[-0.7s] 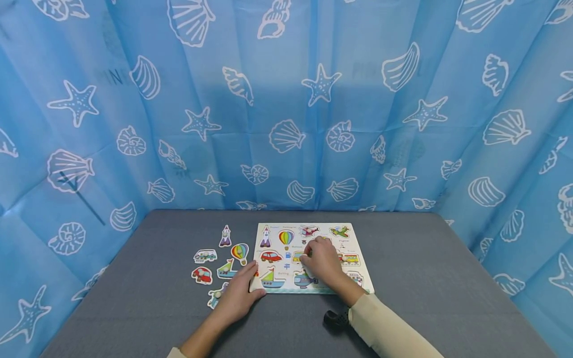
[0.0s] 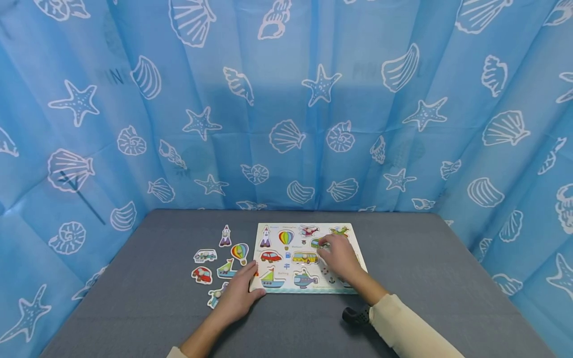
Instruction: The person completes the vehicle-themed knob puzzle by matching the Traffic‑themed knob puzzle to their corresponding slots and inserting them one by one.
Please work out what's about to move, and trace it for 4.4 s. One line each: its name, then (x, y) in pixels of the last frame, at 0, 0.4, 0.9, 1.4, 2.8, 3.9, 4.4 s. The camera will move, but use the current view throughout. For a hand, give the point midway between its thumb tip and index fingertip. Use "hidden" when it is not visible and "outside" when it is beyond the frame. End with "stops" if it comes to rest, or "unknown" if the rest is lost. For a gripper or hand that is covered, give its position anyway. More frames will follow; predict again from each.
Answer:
rainbow hot-air balloon puzzle piece: (240, 253) (240, 253) (240, 253) (240, 253) (240, 253) (241, 251) (243, 234)
right hand: (324, 248) (343, 246) (358, 251) (360, 257) (364, 259) (365, 259) unknown

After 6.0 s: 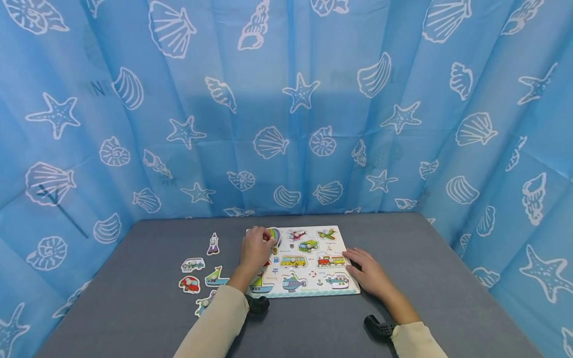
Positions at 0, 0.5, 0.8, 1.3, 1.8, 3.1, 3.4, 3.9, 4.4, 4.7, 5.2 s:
white and purple rocket puzzle piece: (213, 245) (213, 245) (213, 245) (213, 245) (213, 245) (213, 245) (214, 243) (214, 243) (220, 240) (228, 238) (240, 238)
left hand: (279, 239) (282, 242) (280, 244) (281, 245) (276, 242) (222, 238) (220, 240) (219, 242) (226, 239) (234, 236) (247, 237)

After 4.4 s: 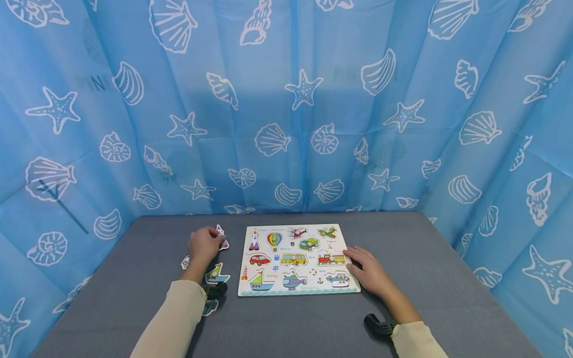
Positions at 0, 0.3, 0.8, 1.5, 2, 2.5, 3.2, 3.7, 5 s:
white and purple rocket puzzle piece: (220, 238) (229, 235) (241, 235) (253, 236) stops
left hand: (226, 236) (235, 234) (248, 235) (260, 236) (261, 236) (262, 240) (259, 239) (240, 240) (202, 256)

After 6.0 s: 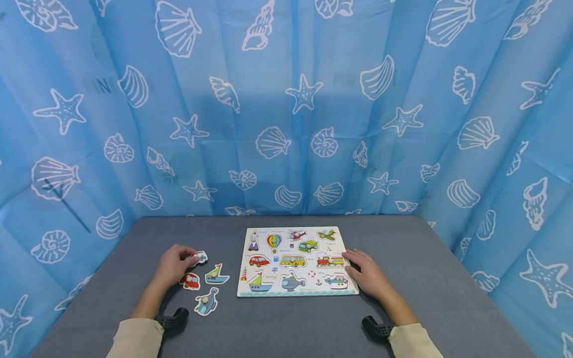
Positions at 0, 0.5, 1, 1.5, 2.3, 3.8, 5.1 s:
white ship puzzle piece: (198, 258) (213, 249) (235, 247) (248, 252) (271, 264) (312, 285) (323, 282)
left hand: (202, 257) (218, 249) (241, 249) (253, 254) (276, 265) (320, 283) (327, 282)

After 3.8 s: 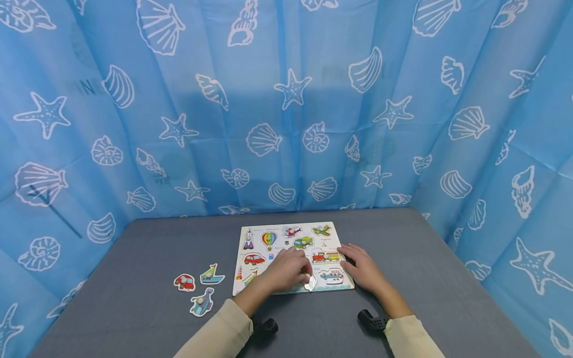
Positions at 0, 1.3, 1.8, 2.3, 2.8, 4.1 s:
white ship puzzle piece: (307, 281) (318, 278) (326, 276) (333, 276) stops
left hand: (315, 279) (322, 278) (332, 278) (339, 277) (340, 277) (278, 272)

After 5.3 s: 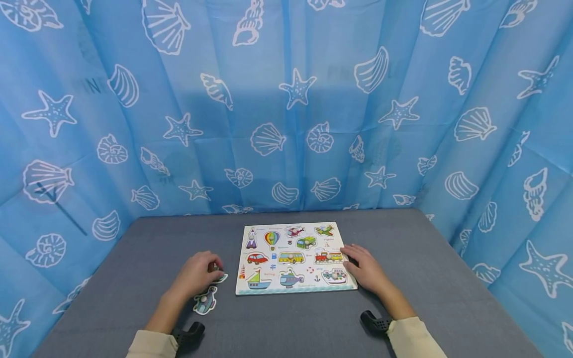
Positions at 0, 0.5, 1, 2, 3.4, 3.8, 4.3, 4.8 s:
green and blue sailboat puzzle piece: (216, 274) (216, 275) (222, 269) (256, 279) stops
left hand: (228, 273) (220, 275) (227, 271) (260, 279) (263, 281) (263, 281) (252, 273) (224, 273)

